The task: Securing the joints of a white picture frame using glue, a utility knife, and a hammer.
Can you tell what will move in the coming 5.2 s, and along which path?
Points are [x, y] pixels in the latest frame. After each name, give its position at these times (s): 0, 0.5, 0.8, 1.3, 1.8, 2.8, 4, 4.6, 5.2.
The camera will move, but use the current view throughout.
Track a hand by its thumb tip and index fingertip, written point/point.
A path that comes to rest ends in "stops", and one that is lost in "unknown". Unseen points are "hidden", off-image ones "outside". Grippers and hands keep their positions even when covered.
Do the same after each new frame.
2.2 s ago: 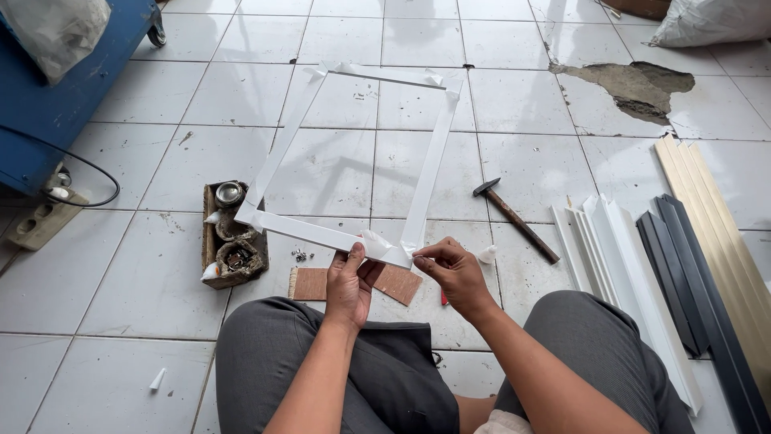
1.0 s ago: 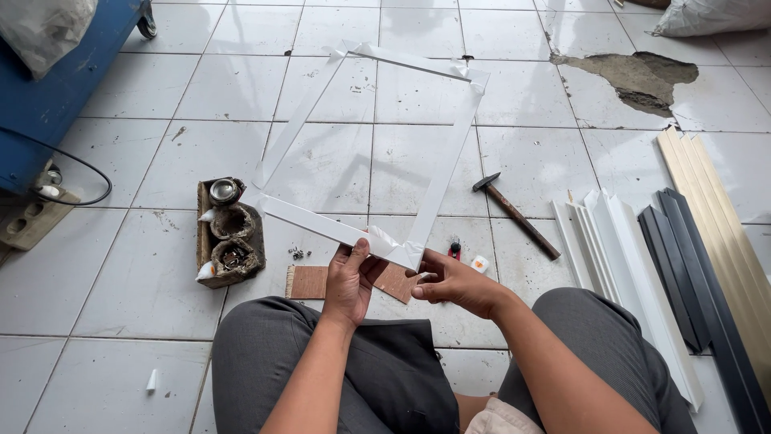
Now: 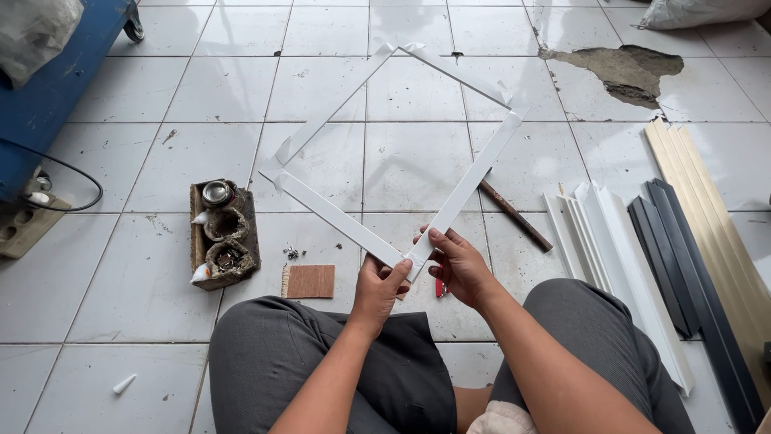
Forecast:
white picture frame: [395, 154] [394, 152] [391, 166] [362, 161] [402, 185] [341, 160] [352, 135] [373, 138] [368, 175]
left hand: [412, 263]/[397, 254] [437, 278]/[409, 263] [362, 236]/[355, 234] [378, 246]/[372, 238] [364, 238]/[369, 236] [340, 232]/[340, 225] [384, 241]/[371, 217] [404, 253]/[394, 246] [347, 234]/[356, 230]
right hand: [431, 230]/[423, 227] [432, 229]/[424, 226] [450, 222]/[438, 221] [407, 238]/[398, 230] [504, 197]/[485, 202] [383, 274]/[384, 236] [426, 232]/[416, 224] [435, 227]/[427, 220] [395, 271]/[406, 243]

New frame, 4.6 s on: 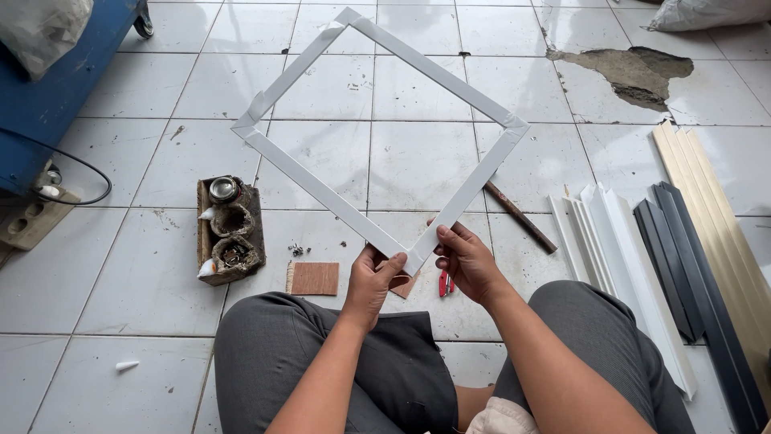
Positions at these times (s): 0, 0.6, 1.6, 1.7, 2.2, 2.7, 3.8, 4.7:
white picture frame: [379, 137] [374, 174] [395, 183] [383, 184] [378, 174] [366, 169] [414, 141] [388, 165]
left hand: [408, 253]/[398, 245] [352, 232]/[361, 229] [335, 232]/[364, 247] [330, 232]/[358, 246] [318, 225]/[347, 239] [332, 221]/[358, 241] [413, 257]/[400, 237] [399, 247]/[396, 243]
right hand: [440, 227]/[432, 220] [399, 270]/[411, 242] [392, 249]/[392, 255] [375, 260]/[381, 252] [377, 274]/[374, 251] [402, 245]/[388, 253] [449, 222]/[436, 221] [426, 230]/[416, 224]

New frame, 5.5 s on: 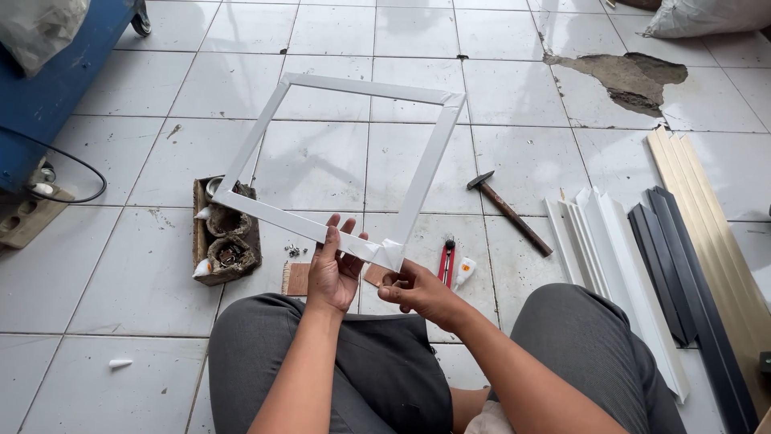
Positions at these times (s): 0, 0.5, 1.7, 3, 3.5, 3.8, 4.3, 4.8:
white picture frame: [345, 164] [348, 142] [367, 159] [423, 175] [333, 161] [306, 124] [396, 63] [413, 91]
plain brown plywood square: [378, 275] [378, 275] [378, 275] [378, 275] [380, 276] [397, 240] [409, 229] [409, 229]
left hand: [333, 227]/[336, 218] [348, 226]/[346, 211] [408, 254]/[398, 241] [351, 232]/[361, 228] [341, 228]/[342, 221] [326, 207]/[326, 198] [405, 167]/[393, 150] [377, 149]/[382, 163]
right hand: [379, 292]/[380, 273] [398, 250]/[404, 249] [445, 227]/[433, 229] [460, 211]/[450, 217] [389, 297]/[402, 262] [409, 247]/[409, 230] [380, 173]/[401, 142] [455, 151]/[442, 155]

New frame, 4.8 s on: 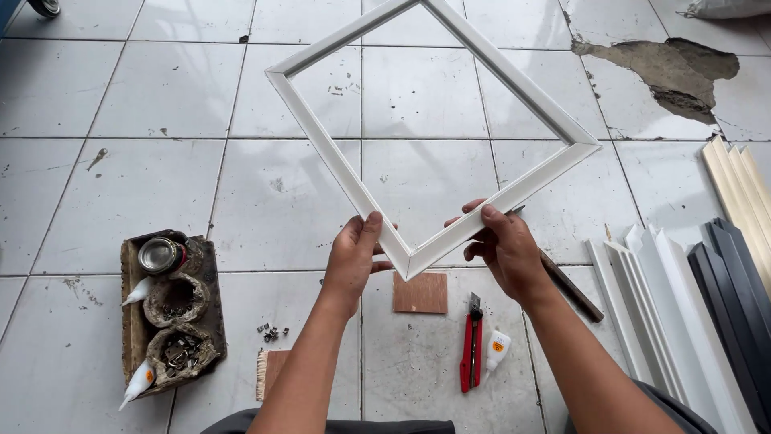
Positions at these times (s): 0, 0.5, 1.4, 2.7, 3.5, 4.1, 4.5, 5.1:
white picture frame: [428, 121] [384, 106] [311, 110] [383, 128] [392, 139] [395, 144] [400, 153] [399, 153]
plain brown plywood square: [420, 293] [415, 293] [305, 372] [406, 287] [410, 310] [405, 294] [406, 276] [405, 282]
plywood square with frayed pale edge: [272, 374] [272, 374] [340, 322] [389, 287] [382, 277] [382, 277] [387, 288] [375, 279]
left hand: [379, 210]/[385, 219] [366, 198]/[378, 203] [272, 189]/[289, 193] [359, 201]/[371, 206] [364, 203]/[375, 211] [369, 207]/[380, 214] stops
right hand: [488, 206]/[466, 207] [421, 307]/[423, 272] [343, 350]/[354, 299] [415, 296]/[419, 277] [421, 311]/[410, 258] [421, 318]/[408, 270] [417, 312]/[410, 256] [418, 305]/[417, 259]

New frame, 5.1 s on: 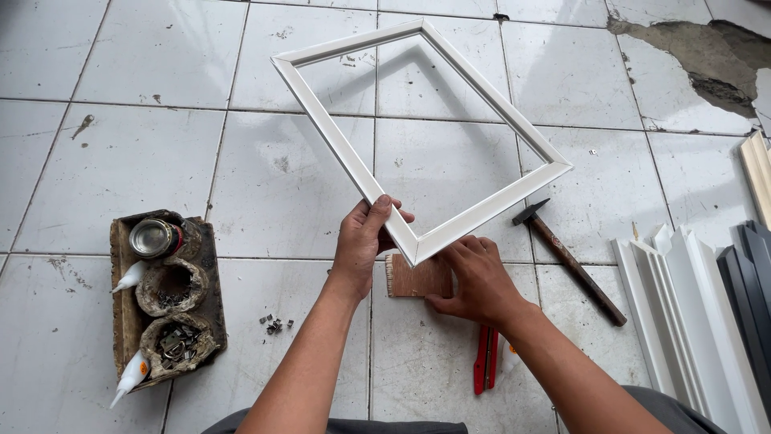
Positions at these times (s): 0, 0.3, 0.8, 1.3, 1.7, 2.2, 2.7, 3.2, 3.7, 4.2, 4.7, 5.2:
white picture frame: [418, 135] [419, 138] [393, 133] [395, 152] stops
small metal V-nail: hidden hidden hidden hidden hidden hidden hidden hidden [423, 265] [435, 271] [448, 292] [439, 257]
left hand: [387, 196]/[398, 204] [387, 197]/[398, 205] [396, 223]/[400, 227] [387, 236]/[387, 264] [419, 330]/[409, 289] [411, 335]/[390, 273] [352, 354]/[344, 320] [411, 360]/[415, 353] [438, 336]/[423, 277] [417, 294]/[414, 283] [423, 321]/[419, 280] [430, 328]/[423, 283]
right hand: [430, 299]/[430, 250] [429, 300]/[431, 249] [464, 224]/[455, 228] [458, 228]/[459, 250] [480, 221]/[481, 252] [315, 244]/[322, 253] [292, 303]/[276, 305] [313, 275]/[303, 276] [428, 270]/[425, 266] [440, 274]/[438, 268] [450, 299]/[449, 287] [442, 259]/[442, 254]

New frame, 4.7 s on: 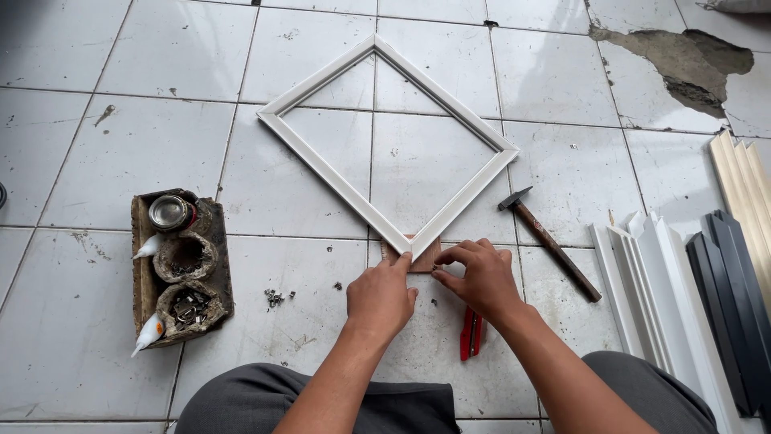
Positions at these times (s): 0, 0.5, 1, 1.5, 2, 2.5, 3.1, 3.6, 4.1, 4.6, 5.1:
wooden-handled hammer: [549, 242] [549, 242] [549, 242] [549, 242] [543, 233] [455, 283] [439, 286] [449, 274] [443, 276] stops
narrow white molding strip: [612, 288] [612, 288] [612, 288] [612, 288] [591, 244] [601, 306] stops
small metal V-nail: [435, 268] [427, 237] [419, 240] [411, 244] [409, 244] [409, 244] [409, 244] [409, 244] [409, 244] hidden hidden
left hand: [411, 291]/[408, 256] [417, 298]/[411, 259] [417, 301]/[410, 264] [418, 299]/[411, 261] [421, 307]/[413, 260] [419, 300]/[412, 255] [406, 294]/[413, 256] [403, 292]/[413, 255] stops
right hand: [436, 271]/[435, 261] [429, 236]/[429, 232] [420, 248]/[405, 236] [418, 249]/[413, 213] [542, 243]/[556, 238] [456, 303]/[458, 264] [445, 305]/[435, 263] [451, 299]/[450, 257] [448, 299]/[441, 254] [446, 302]/[437, 261] [447, 304]/[441, 260]

